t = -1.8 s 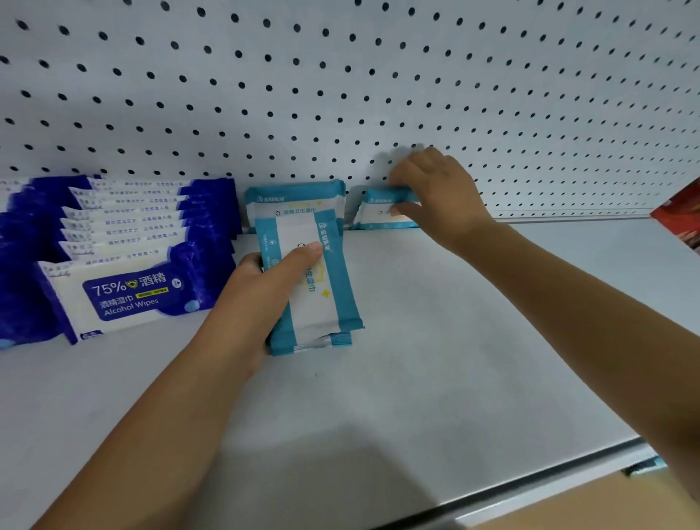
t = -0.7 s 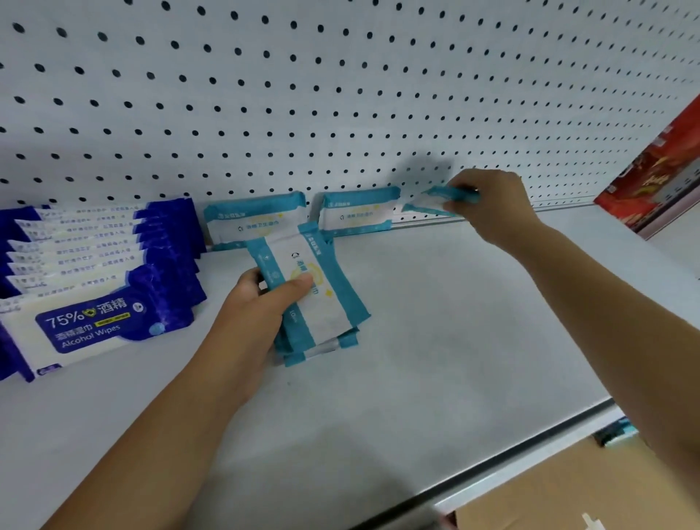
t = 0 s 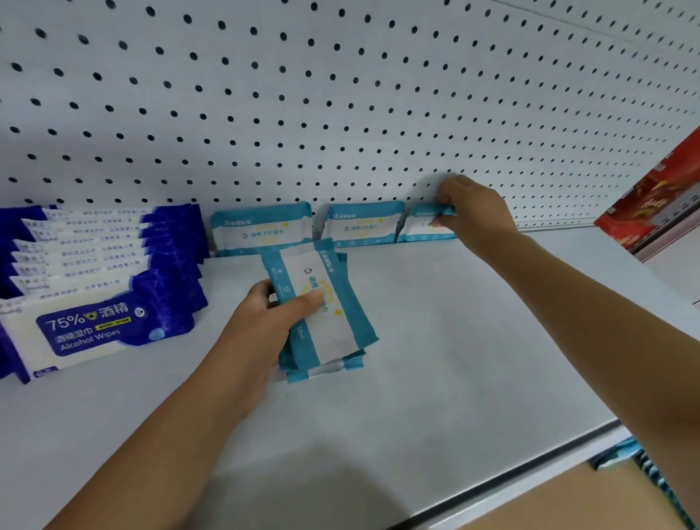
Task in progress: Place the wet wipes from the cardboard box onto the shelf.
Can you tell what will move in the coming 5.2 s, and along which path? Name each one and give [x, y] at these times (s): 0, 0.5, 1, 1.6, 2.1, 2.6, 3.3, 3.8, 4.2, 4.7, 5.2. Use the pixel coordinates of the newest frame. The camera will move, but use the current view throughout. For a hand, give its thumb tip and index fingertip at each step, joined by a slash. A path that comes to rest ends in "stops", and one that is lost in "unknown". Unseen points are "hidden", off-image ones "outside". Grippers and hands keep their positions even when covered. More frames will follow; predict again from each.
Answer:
teal and white wet wipes pack: hidden [310, 288] [321, 241] [261, 234] stops
teal and white wet wipes pack: hidden hidden hidden hidden [314, 299] [345, 289] [361, 230] stops
teal and white wet wipes pack: hidden hidden hidden hidden hidden hidden [311, 292] [315, 284] [410, 263] [433, 225] [441, 219]
bunch of teal wet wipes packs: [319, 309] [303, 319] [306, 333] [292, 320] [303, 316] [303, 318] [288, 319] [287, 316] [305, 310] [317, 317] [323, 312]
left hand: [320, 294]/[305, 279] [310, 278]/[292, 273] [298, 309]/[293, 304] [289, 297]/[285, 297] [292, 268]/[294, 274] [301, 287]/[303, 279] [288, 286]/[283, 273] [293, 283]/[288, 269] [303, 288]/[300, 272] [315, 295]/[310, 277] [317, 294]/[314, 275]
right hand: [439, 220]/[443, 200] [348, 254]/[370, 267] [324, 224]/[337, 222] [265, 219]/[276, 200] [319, 268]/[329, 292] [357, 261]/[363, 286] [364, 217]/[368, 214] [342, 243]/[348, 274] [420, 263]/[427, 267] [448, 212]/[445, 206] [414, 238]/[416, 244]

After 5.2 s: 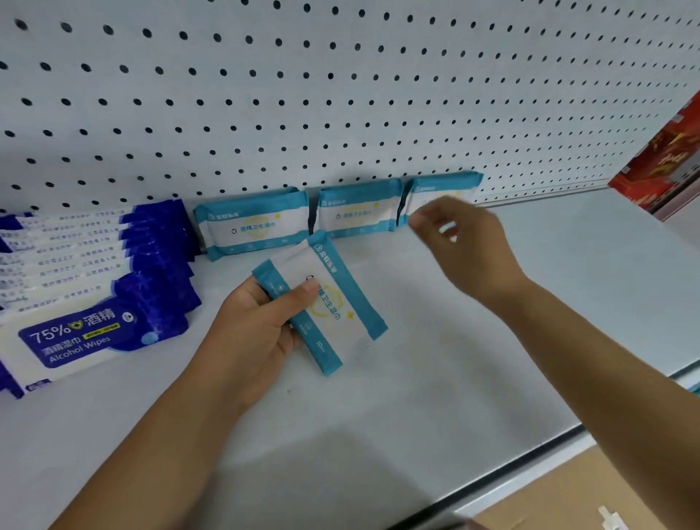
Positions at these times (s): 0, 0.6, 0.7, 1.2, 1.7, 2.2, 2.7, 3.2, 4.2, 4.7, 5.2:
bunch of teal wet wipes packs: [320, 303] [426, 242] [434, 228] [433, 202] stops
bunch of teal wet wipes packs: hidden hidden hidden hidden [640, 409] [640, 409] [640, 409] [640, 409] [640, 409] [634, 414] [684, 471]
left hand: [311, 284]/[308, 265] [342, 313]/[329, 286] [342, 321]/[326, 287] [333, 317]/[320, 292] [340, 330]/[325, 299] outside outside outside outside outside outside
right hand: [412, 216]/[415, 223] [443, 237]/[440, 225] [452, 220]/[447, 209] [451, 193]/[450, 178] [419, 304]/[436, 265] outside unknown

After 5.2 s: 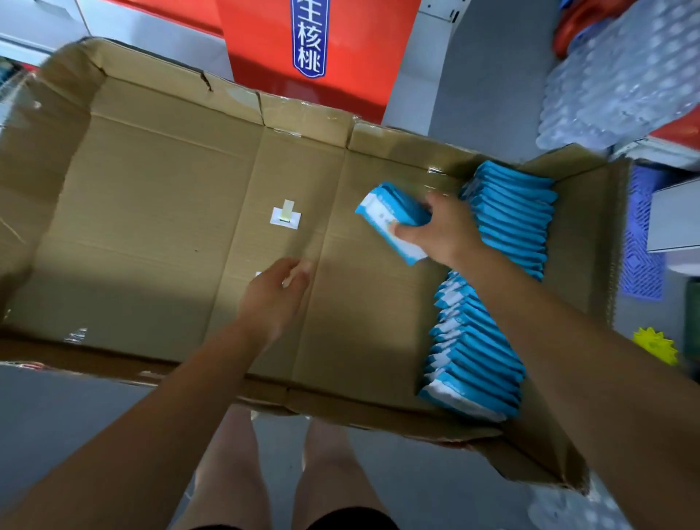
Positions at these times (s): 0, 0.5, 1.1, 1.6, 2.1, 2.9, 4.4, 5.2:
bunch of teal wet wipes packs: [396, 222] [343, 392] [337, 420] [232, 433] outside outside hidden hidden
teal and white wet wipes pack: hidden hidden [455, 395] [382, 447] outside outside outside outside
left hand: [310, 264]/[305, 262] [331, 367]/[353, 369] [339, 402]/[347, 395] [215, 430]/[232, 399] outside outside unknown
right hand: [389, 229]/[412, 218] [398, 387]/[395, 396] [452, 418]/[471, 386] [382, 455]/[398, 396] outside outside outside unknown

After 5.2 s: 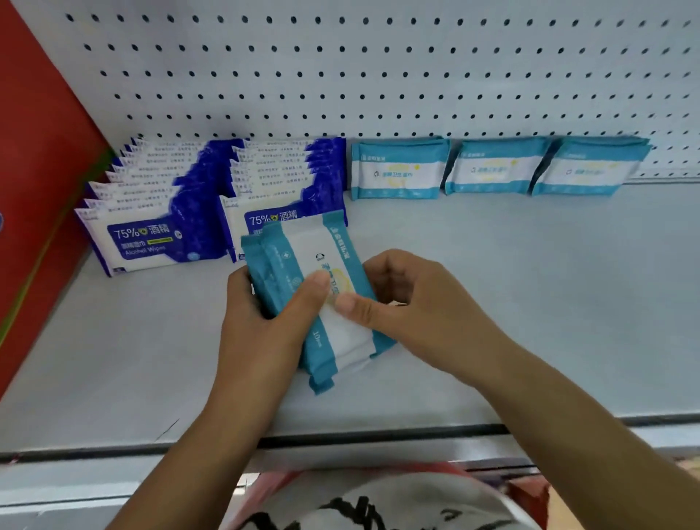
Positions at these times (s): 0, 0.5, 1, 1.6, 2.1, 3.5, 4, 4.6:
bunch of teal wet wipes packs: [312, 298] [420, 249] [418, 246] [421, 240] [416, 234] [393, 242] [365, 212] [302, 177]
teal and white wet wipes pack: [330, 291] [517, 188] [503, 168] [517, 150] stops
teal and white wet wipes pack: hidden hidden hidden hidden [532, 224] [606, 165] stops
teal and white wet wipes pack: hidden hidden hidden hidden hidden [425, 237] [454, 192] [392, 175]
left hand: [322, 281]/[287, 250] [432, 219]/[399, 210] [432, 222]/[401, 209] [425, 205]/[400, 201] [432, 228]/[402, 204] [401, 212]/[396, 208] [371, 208]/[341, 187] [316, 183]/[263, 169]
right hand: [334, 296]/[348, 286] [520, 188]/[533, 185] [512, 168]/[530, 142] [468, 224]/[463, 247] [530, 231]/[542, 234] [431, 237]/[442, 240] [456, 200]/[472, 190] [402, 182]/[412, 154]

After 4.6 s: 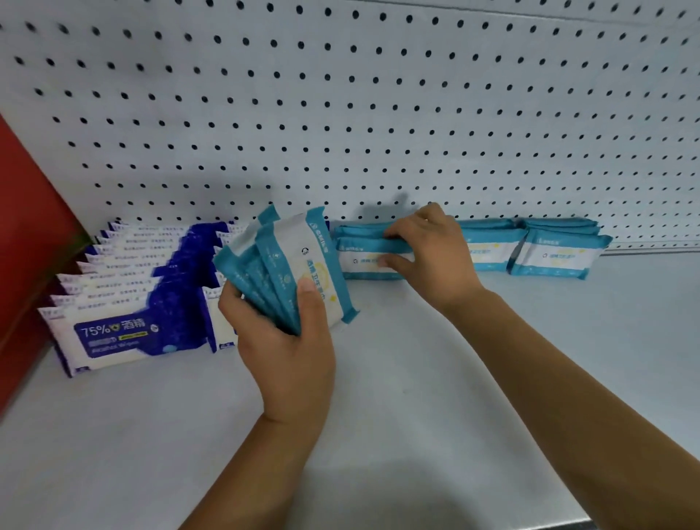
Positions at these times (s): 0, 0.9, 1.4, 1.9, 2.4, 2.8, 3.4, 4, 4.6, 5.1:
bunch of teal wet wipes packs: [290, 273] [383, 330] [382, 330] [383, 334] [394, 327] [457, 350] [461, 336] [501, 318] [554, 265] [567, 268]
teal and white wet wipes pack: hidden [449, 306] [465, 258] stops
teal and white wet wipes pack: hidden hidden hidden hidden [466, 338] [567, 275] [557, 260] [580, 266] hidden hidden
left hand: [304, 280]/[250, 266] [389, 313]/[367, 284] [386, 311]/[362, 285] [385, 309]/[361, 286] [397, 313]/[389, 294] [461, 336]/[449, 324] [474, 339]/[453, 304] [471, 348]/[465, 322] [449, 350]/[444, 327] [480, 383]/[477, 355]
right hand: [384, 262]/[393, 236] [461, 295]/[467, 299] [478, 254]/[481, 240] [456, 265]/[464, 281] [465, 309]/[479, 316] [575, 256]/[585, 251] [555, 252]/[576, 242] [528, 331]/[532, 322] [585, 264]/[590, 246] [545, 374]/[569, 350]

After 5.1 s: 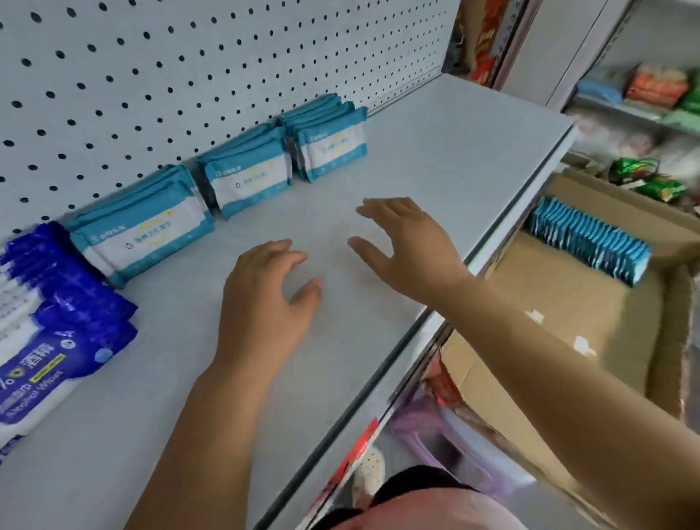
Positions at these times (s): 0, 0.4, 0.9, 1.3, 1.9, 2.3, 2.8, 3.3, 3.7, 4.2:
bunch of teal wet wipes packs: [628, 261] [628, 261] [628, 261] [628, 261] [628, 261] [628, 261] [628, 261] [631, 267] [640, 278] outside
left hand: [316, 279]/[303, 259] [522, 428]/[499, 376] outside outside outside/[676, 329] [655, 344]/[618, 332] [651, 344]/[614, 347] [648, 344]/[616, 352] [645, 345]/[624, 358] outside
right hand: [354, 239]/[362, 210] [588, 498]/[605, 450] outside outside outside outside [651, 270]/[613, 238] [649, 273]/[617, 244] [659, 287]/[630, 266] outside

